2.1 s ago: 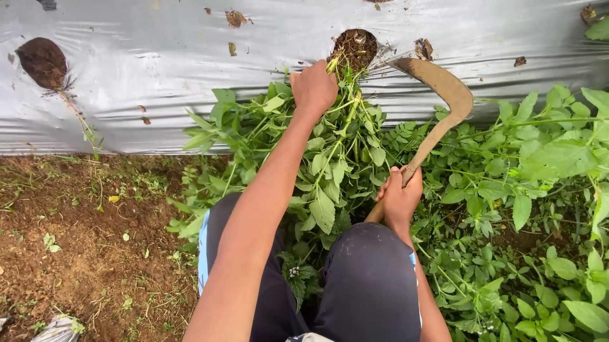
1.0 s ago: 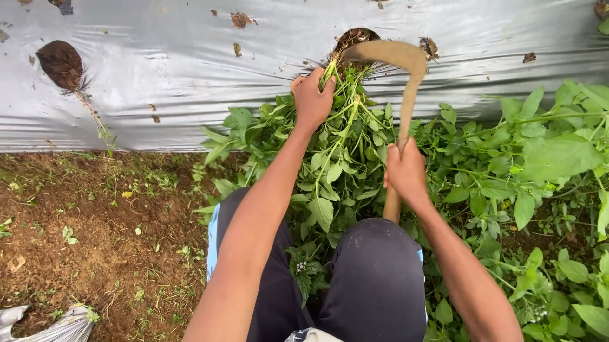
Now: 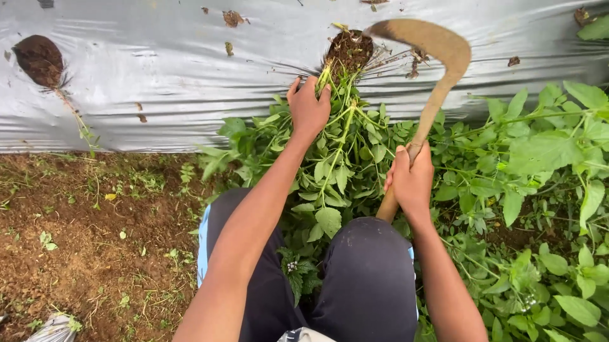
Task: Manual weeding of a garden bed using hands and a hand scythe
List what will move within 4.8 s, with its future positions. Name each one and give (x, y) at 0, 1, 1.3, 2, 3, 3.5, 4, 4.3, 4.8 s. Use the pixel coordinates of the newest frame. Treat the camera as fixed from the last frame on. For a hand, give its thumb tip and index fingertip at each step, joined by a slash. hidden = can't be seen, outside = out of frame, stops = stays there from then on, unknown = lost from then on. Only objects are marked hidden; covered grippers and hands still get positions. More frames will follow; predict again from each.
curved sickle with wooden handle: (431, 109) (520, 115) (434, 112) (480, 115) (555, 80) (498, 83) (480, 88) (517, 66) (481, 84)
left hand: (326, 83)/(319, 81) (348, 92)/(328, 76) (344, 99)/(325, 80) (345, 102)/(328, 92) (342, 101)/(324, 79) (340, 95)/(329, 81) (338, 100)/(331, 96) (333, 103)/(330, 104) (330, 100)/(330, 97)
right hand: (401, 148)/(397, 150) (449, 136)/(451, 136) (407, 155)/(403, 155) (437, 150)/(434, 150) (470, 101)/(472, 106) (436, 121)/(432, 118) (432, 131)/(428, 132) (467, 112)/(478, 97) (444, 131)/(441, 129)

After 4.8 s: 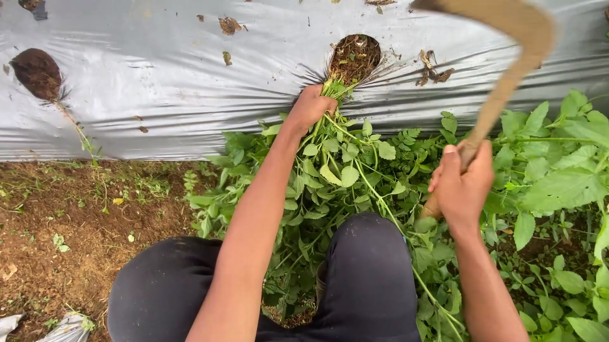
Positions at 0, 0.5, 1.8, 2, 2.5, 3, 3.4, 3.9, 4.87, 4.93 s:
curved sickle with wooden handle: (495, 103) (532, 105) (467, 55) (439, 70) outside (544, 41) (446, 66) (578, 89) outside outside
large leafy weed clump with roots: (322, 163) (325, 165) (325, 154) (317, 153) (309, 166) (325, 170) (341, 161) (363, 156) outside outside
left hand: (334, 110)/(333, 107) (329, 111)/(330, 104) (349, 97)/(331, 89) (344, 97)/(341, 103) (343, 96)/(333, 105) (349, 98)/(334, 110) (358, 79)/(342, 100) (422, 68)/(405, 92) outside/(28, 99) outside
right hand: (453, 150)/(450, 148) (461, 140)/(459, 141) (439, 87)/(440, 85) (420, 111)/(418, 112) (549, 34)/(560, 23) (460, 81)/(459, 83) (440, 121)/(438, 131) (581, 152)/(551, 161) outside unknown

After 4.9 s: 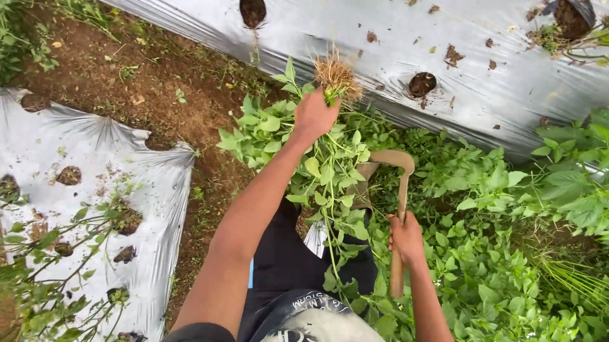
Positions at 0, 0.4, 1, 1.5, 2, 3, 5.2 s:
curved sickle with wooden handle: (402, 195) (336, 209) (209, 91) outside outside outside (127, 209)
large leafy weed clump with roots: (309, 147) (160, 134) outside outside outside outside hidden
left hand: (338, 103)/(326, 105) (67, 88)/(65, 101) outside outside outside outside unknown
right hand: (393, 217)/(391, 222) (330, 237)/(330, 239) (229, 130)/(234, 132) (138, 29)/(147, 26) outside outside (113, 196)/(107, 193)

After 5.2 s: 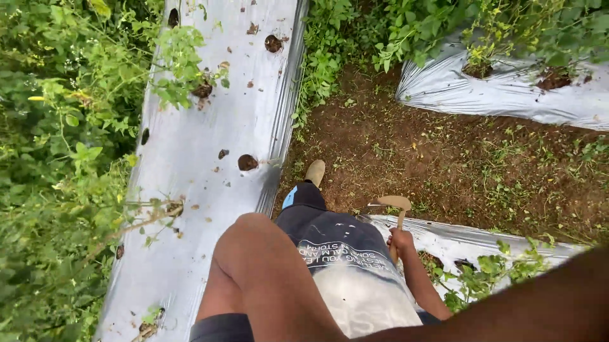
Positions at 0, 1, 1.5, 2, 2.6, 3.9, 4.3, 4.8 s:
curved sickle with wooden handle: (401, 220) hidden hidden (436, 60) (373, 38) (350, 56) (344, 74) (342, 80)
small bunch of long-stemmed weeds: hidden (325, 72) (325, 72) (325, 72) (325, 72) (310, 95) (309, 101) (309, 103)
left hand: (585, 81)/outside outside unknown

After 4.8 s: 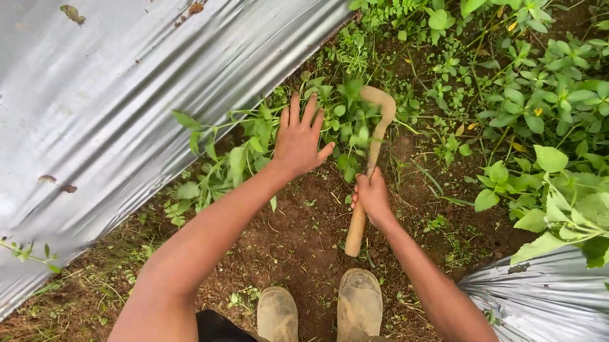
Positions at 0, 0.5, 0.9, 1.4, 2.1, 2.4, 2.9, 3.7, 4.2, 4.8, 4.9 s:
curved sickle with wooden handle: (375, 149) (443, 114) (428, 119) (413, 118) (403, 124) (403, 125) (438, 109) (399, 120) (407, 116) (479, 118) (422, 130)
small bunch of long-stemmed weeds: (238, 152) (277, 130) (274, 129) (259, 133) (254, 133) stops
left hand: (332, 144)/(320, 115) (425, 139)/(425, 110) (351, 92)/(363, 64) (342, 105)/(339, 96) (358, 103)/(369, 84) (383, 82)/(401, 43) (363, 48)/(371, 3) (351, 79)/(346, 75) (337, 119)/(338, 112) (344, 121)/(356, 103) (341, 117)/(353, 103)
right hand: (366, 173)/(367, 165) (419, 141)/(415, 144) (414, 146)/(414, 145) (396, 147)/(394, 144) (385, 155)/(383, 154) (385, 155)/(387, 155) (410, 147)/(413, 148) (392, 150)/(394, 142) (387, 149)/(393, 138) (424, 140)/(428, 137) (393, 158)/(394, 156)

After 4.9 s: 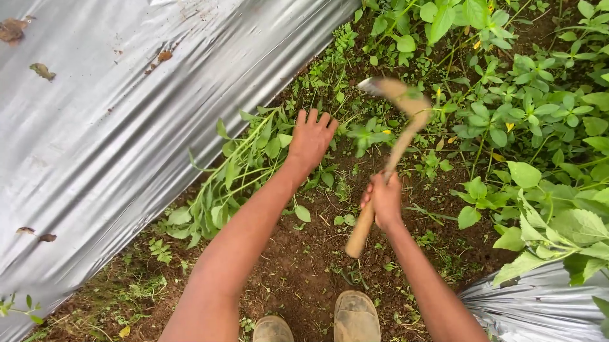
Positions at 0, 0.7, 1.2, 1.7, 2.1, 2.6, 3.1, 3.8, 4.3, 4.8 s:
curved sickle with wooden handle: (400, 149) (390, 140) (361, 165) (405, 151) (436, 131) (367, 162) (408, 136) (406, 114) (432, 114) (457, 104)
thin weed stalk with broad leaves: hidden hidden hidden hidden hidden hidden (354, 143) (362, 151) (354, 157) (325, 190)
left hand: (321, 141)/(331, 126) (311, 137)/(327, 125) (307, 138)/(320, 111) (303, 145)/(321, 125) (300, 146)/(321, 128) (320, 131)/(345, 108) (344, 120)/(341, 83) (342, 108)/(336, 116) (335, 115)/(333, 121) (332, 148)/(334, 143)
right hand: (374, 178)/(375, 176) (379, 174)/(376, 168) (348, 191)/(346, 190) (374, 168)/(373, 167) (393, 149)/(398, 143) (355, 186)/(353, 186) (383, 164)/(384, 161) (392, 142)/(391, 136) (393, 141)/(395, 132) (412, 137)/(415, 124)

